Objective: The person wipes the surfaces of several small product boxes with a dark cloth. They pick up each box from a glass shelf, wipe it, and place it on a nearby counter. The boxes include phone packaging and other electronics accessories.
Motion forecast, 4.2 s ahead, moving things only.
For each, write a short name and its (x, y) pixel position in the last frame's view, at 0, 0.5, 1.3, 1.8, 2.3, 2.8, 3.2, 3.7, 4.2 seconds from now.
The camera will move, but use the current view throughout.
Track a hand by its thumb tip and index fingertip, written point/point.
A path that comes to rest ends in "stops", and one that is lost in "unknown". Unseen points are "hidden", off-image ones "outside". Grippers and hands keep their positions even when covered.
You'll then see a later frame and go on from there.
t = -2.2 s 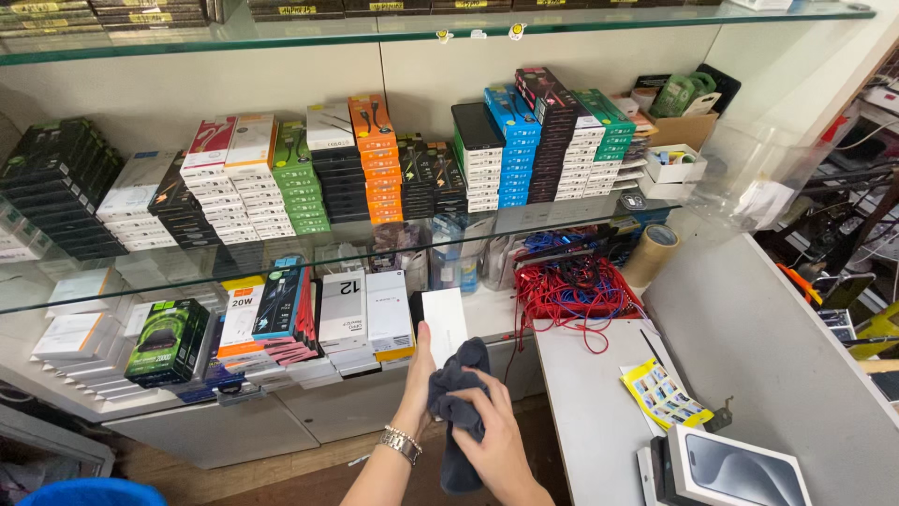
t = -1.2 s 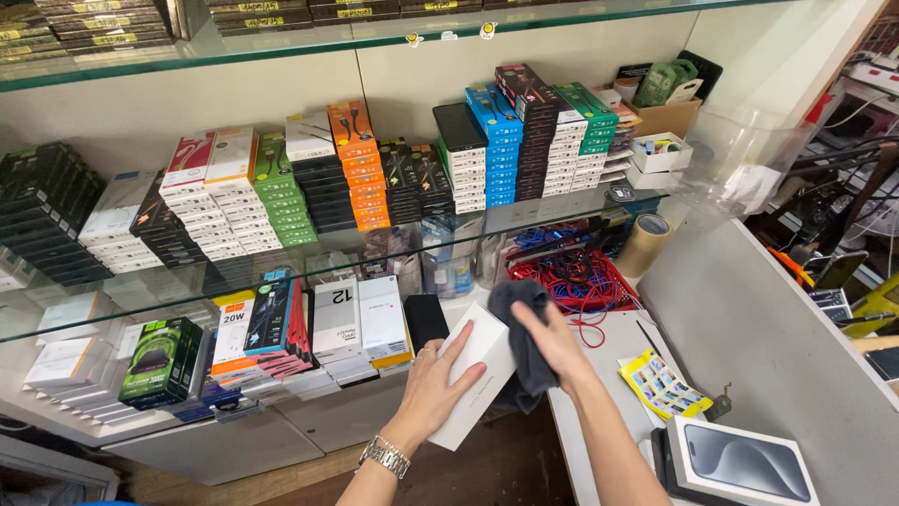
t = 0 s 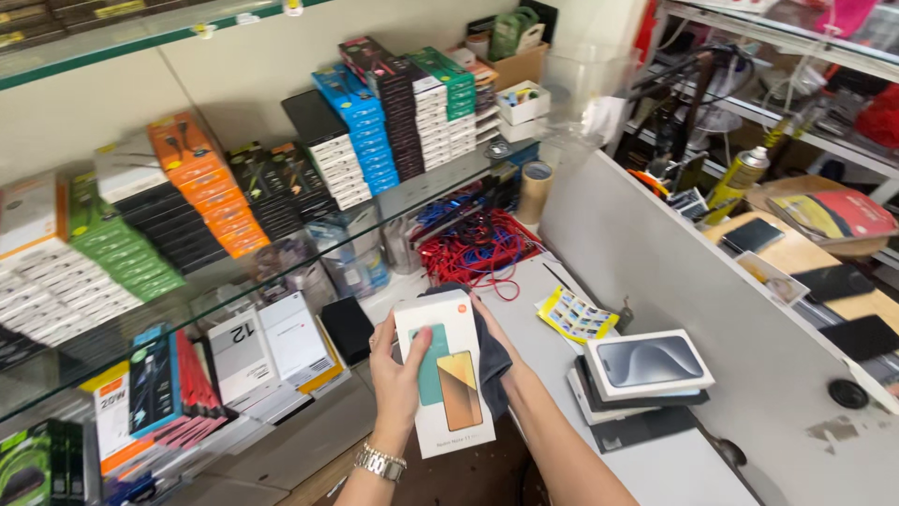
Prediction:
dark grey cloth: (487, 351) (604, 431) (650, 470) (635, 434) (558, 395) (401, 368) (354, 372) (353, 368) (361, 371)
white Redmi box with teal and orange phone picture: (444, 372) (576, 344) (656, 331) stops
left hand: (429, 330)/(406, 306) (584, 316)/(571, 307) (583, 310)/(583, 341) (569, 323)/(571, 343) (519, 336)/(536, 345) (328, 363)/(342, 360) (281, 395)/(282, 402) (300, 378)/(313, 388) (296, 374)/(309, 382)
right hand: (473, 293)/(444, 301) (634, 376)/(608, 371) (701, 467)/(665, 445) (675, 412)/(642, 411) (584, 369)/(573, 366) (398, 348)/(399, 338) (346, 345)/(357, 340) (343, 348)/(354, 346) (356, 347)/(361, 352)

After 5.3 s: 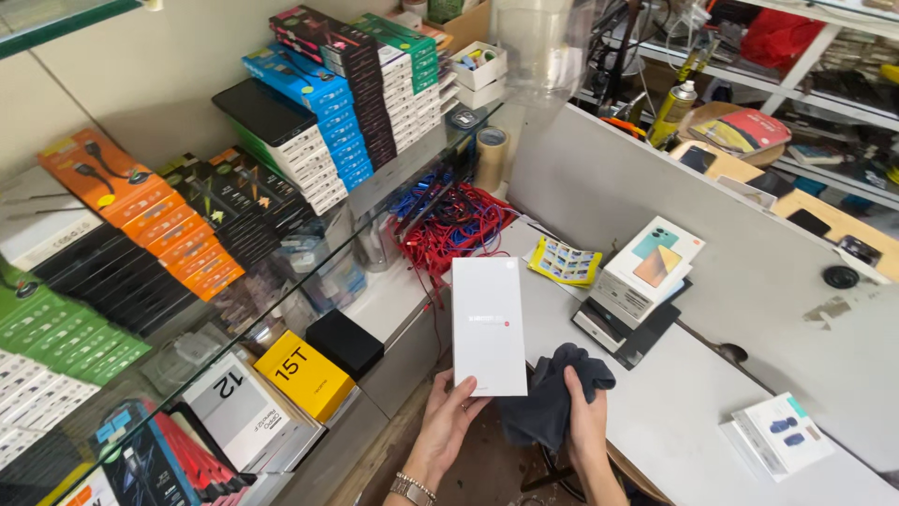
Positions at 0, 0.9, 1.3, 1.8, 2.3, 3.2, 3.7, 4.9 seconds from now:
dark grey cloth: (555, 396) (746, 482) (723, 435) (667, 389) (490, 361) (360, 392) (361, 384) (524, 318)
plain white Xiaomi phone box: (487, 326) (678, 412) (667, 368) (669, 357) stops
yellow realme 15T box: (303, 375) (303, 375) (303, 375) (303, 375) (303, 375) (307, 383) (311, 377) (493, 386)
left hand: (471, 379)/(467, 371) (662, 431)/(632, 432) (645, 380)/(630, 389) (608, 356)/(608, 356) (439, 358)/(444, 351) (312, 410)/(325, 419) (315, 399)/(332, 404) (474, 386)/(471, 367)
right hand: (571, 368)/(573, 361) (756, 430)/(738, 435) (730, 391)/(717, 400) (667, 348)/(657, 351) (479, 343)/(479, 333) (352, 370)/(358, 362) (355, 358)/(364, 356) (513, 322)/(522, 298)

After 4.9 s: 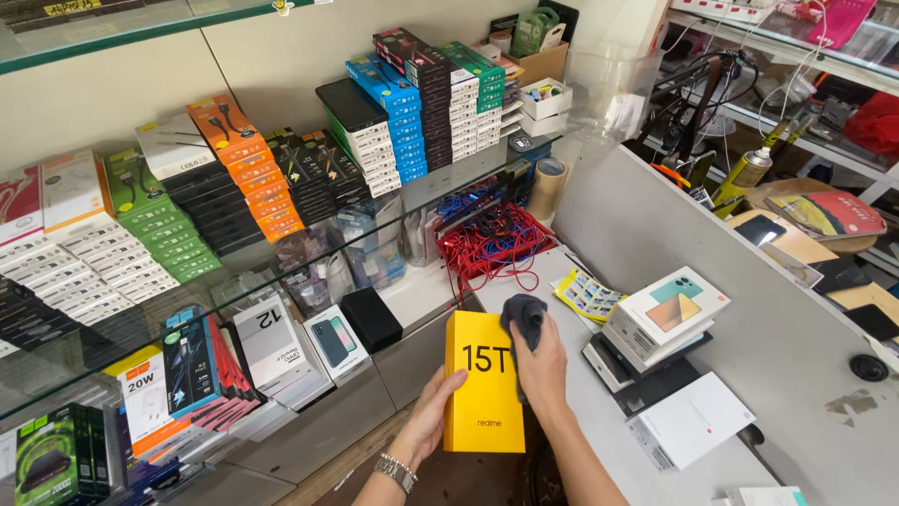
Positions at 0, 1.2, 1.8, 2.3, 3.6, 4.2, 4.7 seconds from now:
dark grey cloth: (524, 326) (498, 358) (520, 390) (523, 356) (501, 367) (549, 361) (549, 361)
yellow realme 15T box: (483, 382) (463, 371) (434, 346) (434, 352) (416, 358) (524, 395) (661, 431)
left hand: (465, 375)/(469, 362) (480, 399)/(453, 357) (399, 334)/(385, 317) (392, 341)/(385, 336) (375, 343)/(376, 339) (503, 344)/(500, 360) (652, 422)/(641, 409)
right hand: (512, 326)/(526, 308) (482, 332)/(493, 310) (521, 350)/(508, 357) (517, 331)/(523, 318) (500, 361)/(511, 324) (558, 388)/(545, 388) (703, 454)/(690, 446)

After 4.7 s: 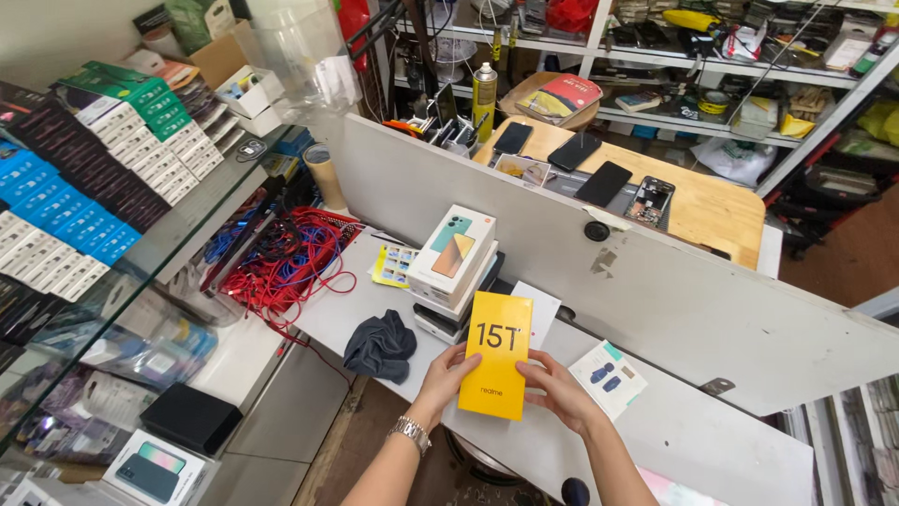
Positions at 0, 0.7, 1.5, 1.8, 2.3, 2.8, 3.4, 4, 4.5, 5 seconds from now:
dark grey cloth: (379, 346) (379, 346) (369, 354) (362, 353) (382, 346) (177, 460) (138, 478) (176, 457) (124, 502) (176, 495)
yellow realme 15T box: (496, 354) (522, 320) (520, 324) (520, 324) hidden hidden hidden hidden hidden hidden
left hand: (478, 357)/(472, 345) (497, 329)/(493, 317) (332, 349)/(338, 339) (309, 373)/(315, 360) (246, 405)/(256, 395) outside outside outside outside outside
right hand: (521, 364)/(519, 355) (523, 332)/(554, 303) (349, 337)/(361, 337) (361, 342)/(379, 317) (371, 367)/(364, 339) (142, 453)/(155, 439) (69, 489)/(124, 450) (104, 459)/(133, 443) outside outside/(121, 504)

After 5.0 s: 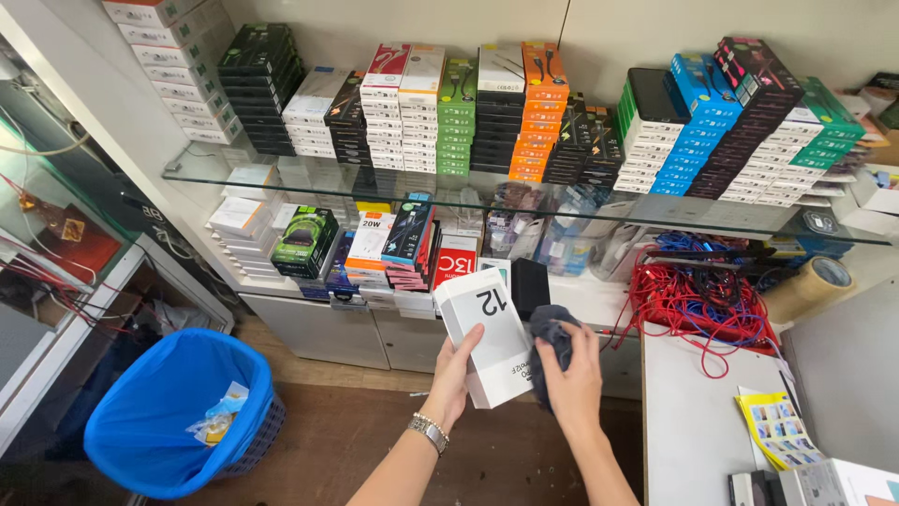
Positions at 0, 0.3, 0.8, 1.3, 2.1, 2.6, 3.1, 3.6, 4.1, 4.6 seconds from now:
dark grey cloth: (551, 349) (498, 343) (473, 327) (508, 307) (481, 326) (515, 331) (516, 329) (516, 361) (494, 324) (477, 319)
white OPPO Reno 12 box: (485, 337) (463, 334) (456, 340) (475, 387) (434, 390) (463, 352) (462, 356) (474, 344) (460, 357) (450, 349)
left hand: (477, 327)/(477, 324) (464, 332)/(467, 328) (452, 330)/(452, 318) (474, 395)/(466, 351) (467, 369)/(440, 325) (473, 366)/(457, 321) (490, 371)/(472, 322) (488, 332)/(464, 292) (459, 315)/(441, 295) (442, 305)/(430, 299)
right hand: (539, 340)/(553, 325) (486, 359)/(497, 335) (458, 367)/(459, 328) (492, 310)/(508, 292) (476, 305)/(478, 298) (504, 305)/(508, 300) (501, 310)/(509, 304) (507, 326)/(490, 332) (487, 306)/(507, 290) (465, 322)/(481, 288)

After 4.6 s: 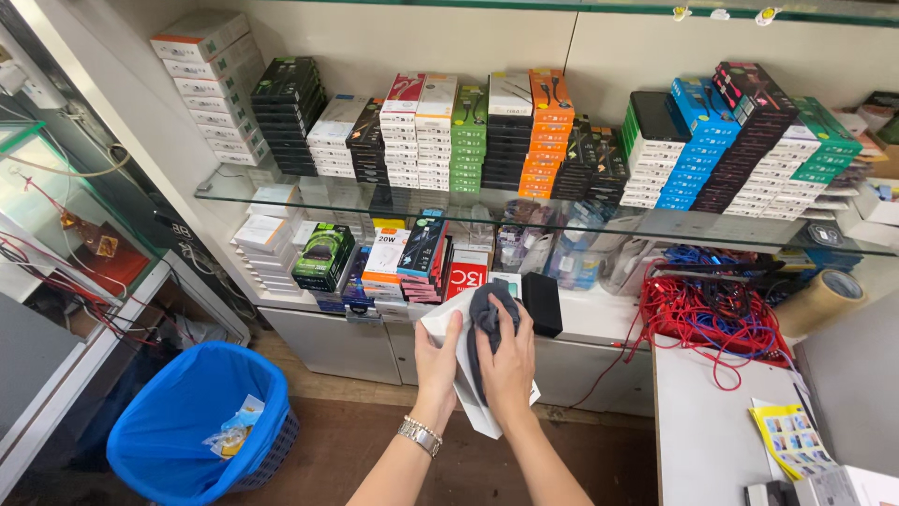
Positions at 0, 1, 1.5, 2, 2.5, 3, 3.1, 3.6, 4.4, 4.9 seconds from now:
dark grey cloth: (490, 330) (593, 363) (527, 336) (587, 358) (602, 385) (536, 363) (551, 355) (634, 356) (587, 407) (616, 367)
white OPPO Reno 12 box: (464, 358) (515, 355) (501, 349) (540, 364) (532, 366) (522, 334) (527, 339) (530, 354) (512, 352) (543, 355)
left hand: (456, 317)/(445, 312) (480, 354)/(473, 321) (518, 369)/(499, 329) (529, 396)/(513, 348) (507, 380)/(497, 341) (503, 347)/(496, 344) (509, 349)/(509, 344) (502, 361)/(496, 354) (493, 331)/(520, 339) (526, 333)/(541, 344)
right hand: (479, 333)/(494, 301) (585, 347)/(584, 338) (509, 329)/(527, 307) (589, 324)/(577, 334) (594, 349)/(575, 347) (530, 348)/(560, 329) (548, 340)/(578, 329) (657, 335)/(656, 328) (580, 401)/(591, 374) (604, 356)/(632, 343)

